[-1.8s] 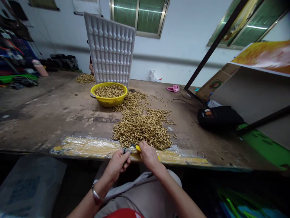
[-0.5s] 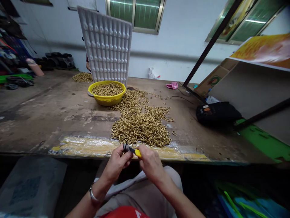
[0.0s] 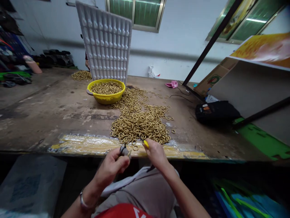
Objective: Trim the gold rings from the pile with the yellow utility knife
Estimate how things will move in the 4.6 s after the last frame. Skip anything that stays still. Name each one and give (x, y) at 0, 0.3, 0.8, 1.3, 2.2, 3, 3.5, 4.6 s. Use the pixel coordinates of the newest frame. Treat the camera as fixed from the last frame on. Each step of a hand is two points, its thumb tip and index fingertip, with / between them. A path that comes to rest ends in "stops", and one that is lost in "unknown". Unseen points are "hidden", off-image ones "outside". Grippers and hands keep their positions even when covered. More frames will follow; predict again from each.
yellow utility knife: (146, 144) (137, 147) (137, 147) (140, 151) (136, 154) (136, 140) (135, 143) (137, 152)
gold ring: (135, 148) (133, 149) (129, 152) (128, 151) (129, 152) hidden hidden hidden
left hand: (128, 156)/(125, 162) (121, 149)/(119, 155) (127, 150)/(127, 155) (128, 152)/(127, 155) (130, 154)/(127, 159) (121, 151)/(121, 157) (128, 154)/(128, 152) (130, 150)/(128, 154)
right hand: (145, 145)/(144, 147) (135, 149)/(137, 148) (133, 149)/(134, 152) (134, 151)/(132, 152) (143, 154)/(136, 152) (136, 143)/(136, 143) (133, 146)/(133, 147) (138, 153)/(136, 155)

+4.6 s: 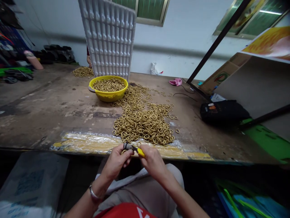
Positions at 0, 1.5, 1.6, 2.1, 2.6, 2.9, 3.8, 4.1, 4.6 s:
yellow utility knife: (140, 152) (144, 149) (144, 150) (139, 154) (148, 143) (138, 143) (141, 147) (143, 146) (138, 151)
gold ring: (133, 147) (132, 145) (132, 146) (130, 150) (130, 159) hidden hidden hidden hidden
left hand: (134, 150)/(132, 153) (133, 151)/(134, 151) (133, 151)/(134, 152) (131, 153)/(130, 155) (130, 161)/(126, 165) (127, 172)/(127, 169) (131, 151)/(132, 149) (134, 150)/(134, 149) (132, 148)/(131, 150)
right hand: (142, 152)/(140, 155) (135, 144)/(136, 147) (135, 145)/(136, 147) (141, 154)/(136, 155) (149, 146)/(146, 147) (138, 144)/(138, 146) (133, 145)/(137, 148) (135, 140)/(137, 148) (142, 154)/(139, 154)

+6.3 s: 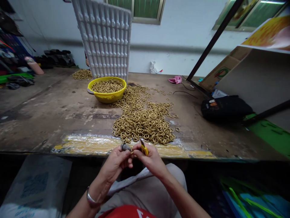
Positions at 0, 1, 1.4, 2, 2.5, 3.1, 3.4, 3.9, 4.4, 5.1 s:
yellow utility knife: (145, 149) (140, 146) (129, 141) (139, 140) (142, 143) (142, 150) (139, 151) (145, 145) (138, 154) (137, 146)
gold ring: (131, 150) (128, 154) (122, 153) hidden hidden hidden hidden hidden hidden hidden
gold ring: hidden hidden hidden (127, 144) (130, 143) (132, 144) (131, 144) (128, 146) (128, 147) (119, 157)
left hand: (131, 151)/(133, 151) (128, 160)/(126, 169) (120, 155)/(119, 156) (122, 145)/(123, 147) (130, 147)/(132, 144) (135, 148)/(133, 148) (134, 150)/(132, 151) (131, 154)/(129, 154) (131, 154)/(132, 151) (119, 153)/(118, 161)
right hand: (134, 151)/(133, 153) (148, 147)/(143, 148) (134, 144)/(131, 143) (130, 140)/(131, 145) (132, 140)/(133, 142) (140, 149)/(135, 149) (145, 152)/(137, 150) (150, 147)/(144, 145) (145, 152)/(139, 153) (137, 146)/(137, 147)

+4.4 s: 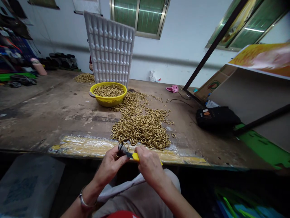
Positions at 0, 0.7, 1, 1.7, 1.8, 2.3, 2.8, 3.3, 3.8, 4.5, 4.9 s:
yellow utility knife: (135, 157) (135, 149) (128, 145) (136, 152) (134, 156) (135, 154) (134, 143) (132, 148) (135, 150) (136, 158) (140, 148)
gold ring: (127, 148) (117, 158) hidden hidden hidden hidden hidden hidden hidden hidden hidden
gold ring: hidden hidden hidden hidden hidden hidden hidden hidden (127, 152) (129, 155) (130, 161)
left hand: (129, 155)/(130, 153) (117, 155)/(115, 162) (114, 155)/(115, 162) (126, 156)/(126, 158) (127, 156)/(125, 159) (128, 165)/(124, 167) (121, 155)/(121, 158) (123, 152)/(122, 154) (127, 151)/(126, 154) (130, 156)/(129, 159) (131, 165)/(126, 170)
right hand: (142, 155)/(136, 156) (135, 150)/(134, 151) (132, 148)/(130, 149) (131, 152)/(131, 156) (134, 156)/(131, 157) (143, 154)/(138, 154) (138, 145)/(136, 144) (136, 150)/(133, 149) (127, 153)/(130, 159) (138, 160)/(132, 158) (145, 152)/(141, 152)

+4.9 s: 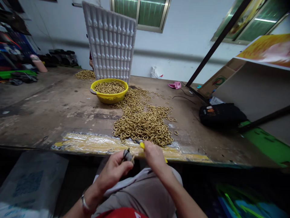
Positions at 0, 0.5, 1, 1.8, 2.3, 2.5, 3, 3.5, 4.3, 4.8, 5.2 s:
yellow utility knife: (142, 145) (135, 141) (139, 146) (135, 153) (146, 142) (131, 144) (138, 144) (136, 154) (138, 144) (140, 149) (140, 147)
gold ring: hidden hidden (130, 144) (129, 148) (126, 154) (123, 152) hidden hidden hidden hidden hidden
gold ring: hidden hidden hidden (130, 142) (130, 142) (129, 143) (127, 149) (127, 150) (126, 153) hidden hidden
left hand: (134, 162)/(129, 167) (123, 151)/(124, 157) (131, 152)/(131, 151) (130, 149)/(129, 153) (125, 157)/(125, 161) (124, 154)/(123, 157) (123, 149)/(123, 153) (127, 152)/(128, 156) (127, 154)/(124, 160) (129, 153)/(128, 151) (129, 150)/(129, 151)
right hand: (148, 149)/(144, 150) (140, 142)/(138, 142) (130, 144)/(135, 146) (140, 155)/(136, 156) (147, 145)/(145, 146) (136, 146)/(134, 145) (130, 144)/(133, 149) (134, 154)/(133, 157) (144, 145)/(141, 145) (130, 145)/(133, 148) (131, 146)/(134, 151)

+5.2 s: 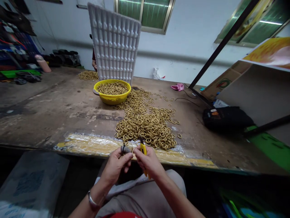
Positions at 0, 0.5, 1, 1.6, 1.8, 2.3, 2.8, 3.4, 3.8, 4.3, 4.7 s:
yellow utility knife: (144, 150) (142, 154) (139, 155) (137, 143) (143, 145) (146, 151) (139, 158) (140, 145) (125, 147) (135, 149) (138, 151)
gold ring: hidden hidden hidden hidden hidden (134, 153) (132, 153) (123, 165) (115, 157) hidden hidden
left hand: (133, 153)/(132, 154) (134, 154)/(133, 157) (133, 157)/(130, 160) (129, 177)/(127, 174) (130, 161)/(129, 162) (134, 157)/(135, 156) (132, 155)/(133, 160) (122, 165)/(122, 170) (113, 158)/(115, 160) (125, 157)/(126, 154) (126, 158)/(126, 161)
right hand: (134, 149)/(137, 154) (138, 153)/(133, 152) (147, 156)/(140, 153) (141, 145)/(140, 145) (138, 146)/(139, 151) (136, 149)/(137, 154) (142, 160)/(138, 159) (143, 148)/(140, 149) (131, 147)/(127, 147) (127, 150)/(131, 153) (128, 151)/(133, 154)

